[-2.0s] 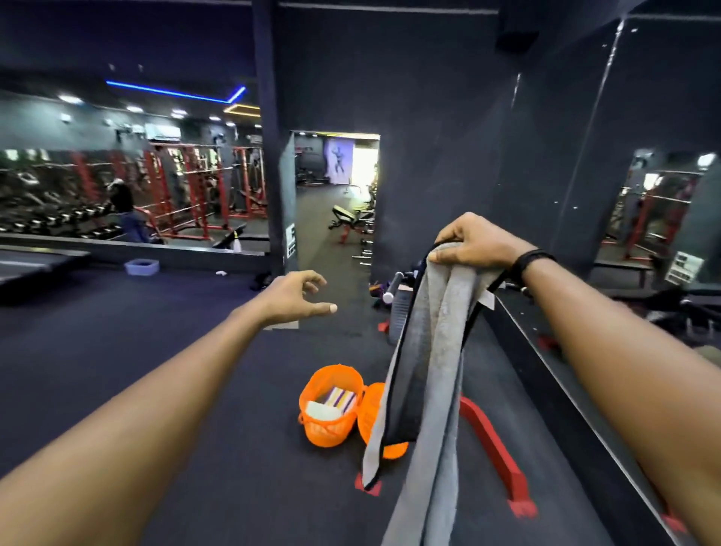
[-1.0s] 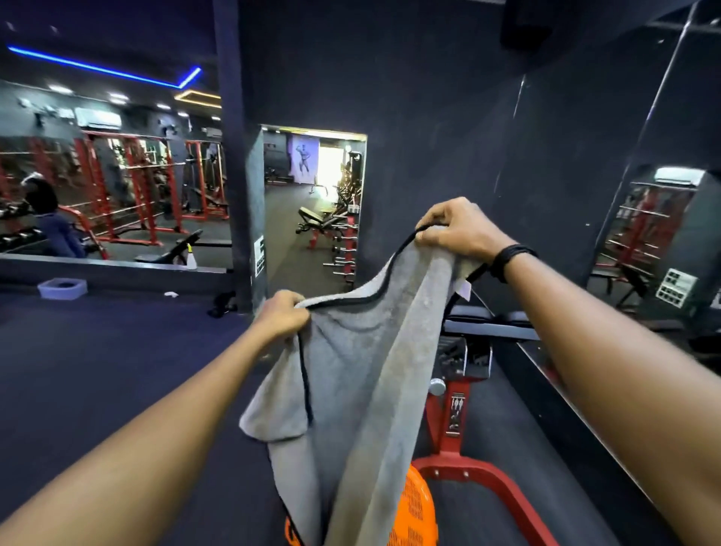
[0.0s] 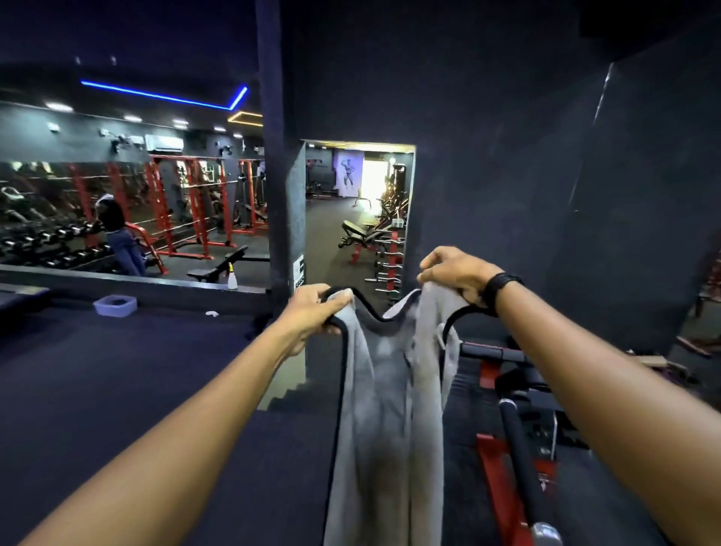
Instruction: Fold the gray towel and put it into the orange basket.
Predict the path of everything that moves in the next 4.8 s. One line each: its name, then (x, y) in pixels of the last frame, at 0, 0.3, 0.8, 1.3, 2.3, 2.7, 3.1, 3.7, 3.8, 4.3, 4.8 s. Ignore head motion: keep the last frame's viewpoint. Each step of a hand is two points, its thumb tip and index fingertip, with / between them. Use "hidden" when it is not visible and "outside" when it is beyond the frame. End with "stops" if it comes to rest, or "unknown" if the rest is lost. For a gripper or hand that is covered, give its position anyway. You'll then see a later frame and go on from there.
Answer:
gray towel with black trim: (389, 411) (381, 392) (374, 386) (366, 366) (367, 353) (367, 372) (393, 313) (396, 342) (394, 338) (377, 338) (379, 361)
left hand: (348, 294)/(345, 306) (389, 277)/(393, 293) (417, 298)/(397, 293) (364, 251)/(370, 261) (304, 237)/(304, 239) (315, 263)/(307, 274) (358, 235)/(358, 245) (355, 254)/(355, 261) (356, 286)/(361, 284) (347, 273)/(351, 267) (331, 315)/(330, 312)
right hand: (418, 281)/(425, 279) (400, 285)/(403, 283) (410, 282)/(408, 280) (392, 309)/(411, 317) (438, 249)/(458, 244) (455, 291)/(471, 278) (455, 244)/(451, 239) (468, 262)/(464, 265) (457, 286)/(457, 288) (452, 274)/(448, 270) (442, 310)/(439, 302)

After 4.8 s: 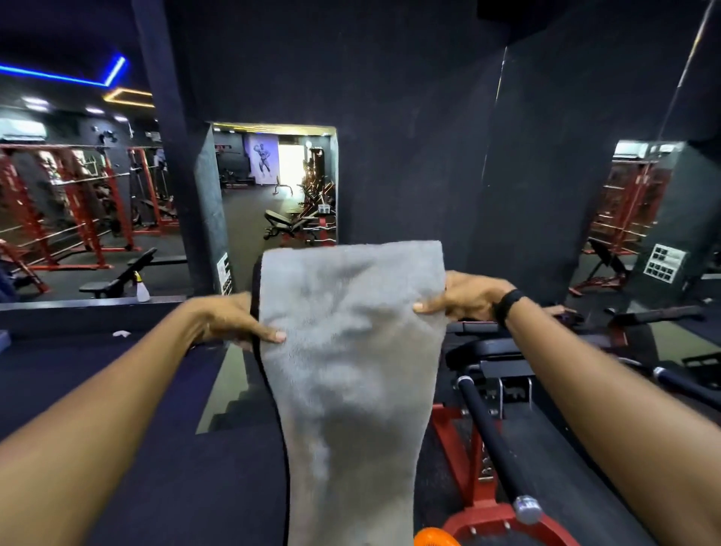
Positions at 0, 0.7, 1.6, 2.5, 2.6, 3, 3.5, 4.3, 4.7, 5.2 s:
gray towel with black trim: (350, 377) (345, 409) (332, 354) (351, 376) (349, 305) (343, 390) (330, 361) (335, 330) (338, 342) (332, 335)
left hand: (287, 335)/(282, 328) (302, 293)/(296, 291) (256, 238)/(245, 237) (285, 249)/(273, 246) (298, 239)/(287, 240) (286, 294)/(279, 301) (278, 299)/(273, 299) (268, 289)/(255, 276) (277, 310)/(267, 272) (267, 307)/(275, 284)
right hand: (414, 309)/(404, 298) (412, 295)/(410, 290) (412, 245)/(421, 241) (421, 245)/(428, 242) (410, 230)/(410, 222) (405, 292)/(402, 299) (406, 294)/(404, 297) (408, 274)/(402, 272) (410, 277)/(409, 272) (416, 275)/(407, 267)

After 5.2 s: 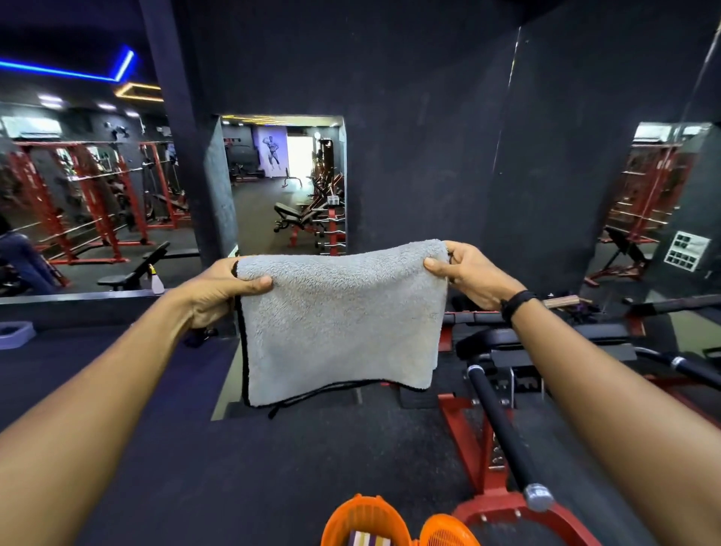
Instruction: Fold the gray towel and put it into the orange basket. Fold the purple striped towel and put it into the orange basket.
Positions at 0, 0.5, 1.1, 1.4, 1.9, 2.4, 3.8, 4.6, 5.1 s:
gray towel with black trim: (340, 323) (355, 339) (344, 333) (337, 299) (366, 316) (413, 395) outside stops
left hand: (275, 294)/(283, 272) (327, 266)/(317, 277) (330, 276)/(338, 257) (285, 230)/(289, 208) (269, 300)/(269, 290) (304, 373)/(302, 361) outside/(361, 537) outside (333, 447)/(334, 417)
right hand: (425, 262)/(416, 255) (359, 266)/(388, 252) (369, 294)/(382, 258) (388, 354)/(378, 330) (402, 282)/(408, 273) (416, 359)/(430, 350) unknown

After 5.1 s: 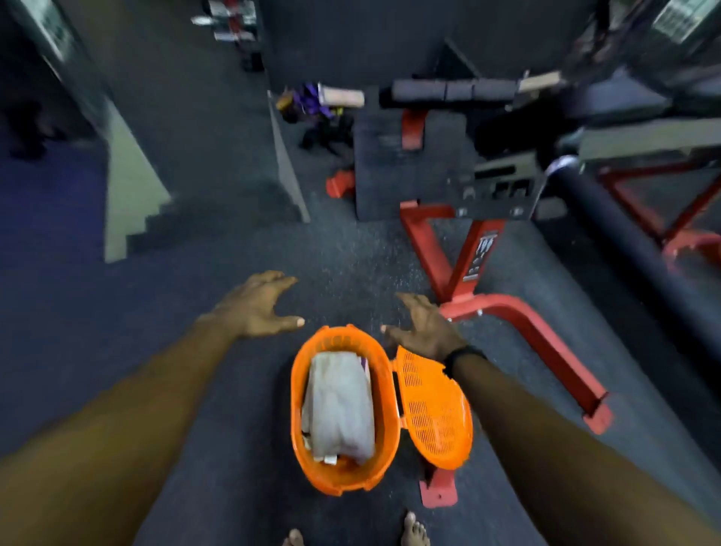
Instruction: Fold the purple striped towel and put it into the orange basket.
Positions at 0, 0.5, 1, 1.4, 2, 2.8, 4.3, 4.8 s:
left hand: (301, 316)/(292, 265) outside unknown
right hand: (383, 322)/(401, 286) outside unknown

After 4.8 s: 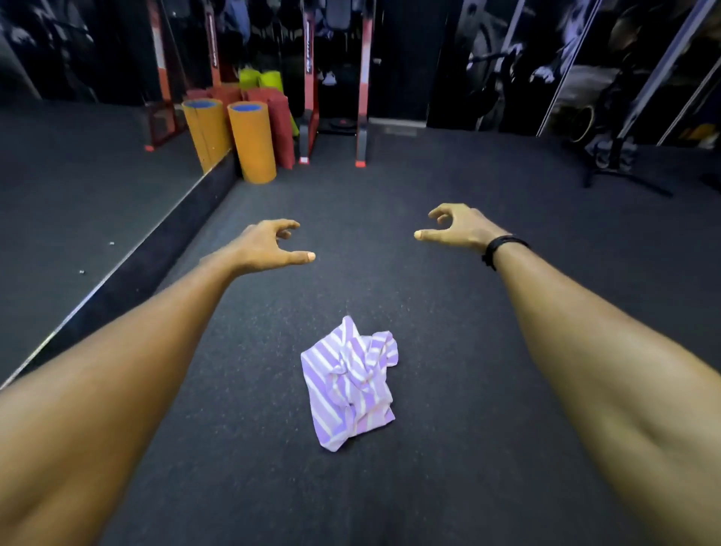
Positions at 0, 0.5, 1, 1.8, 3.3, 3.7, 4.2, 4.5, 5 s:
purple striped towel: (349, 381) (349, 381) (349, 381) (344, 369) (176, 203) outside hidden hidden hidden
left hand: (316, 255)/(297, 226) (318, 263)/(309, 253) (331, 329)/(324, 322) (327, 363)/(321, 356) outside unknown
right hand: (413, 236)/(428, 221) (377, 264)/(391, 258) (363, 341)/(371, 337) (368, 367)/(367, 366) outside unknown

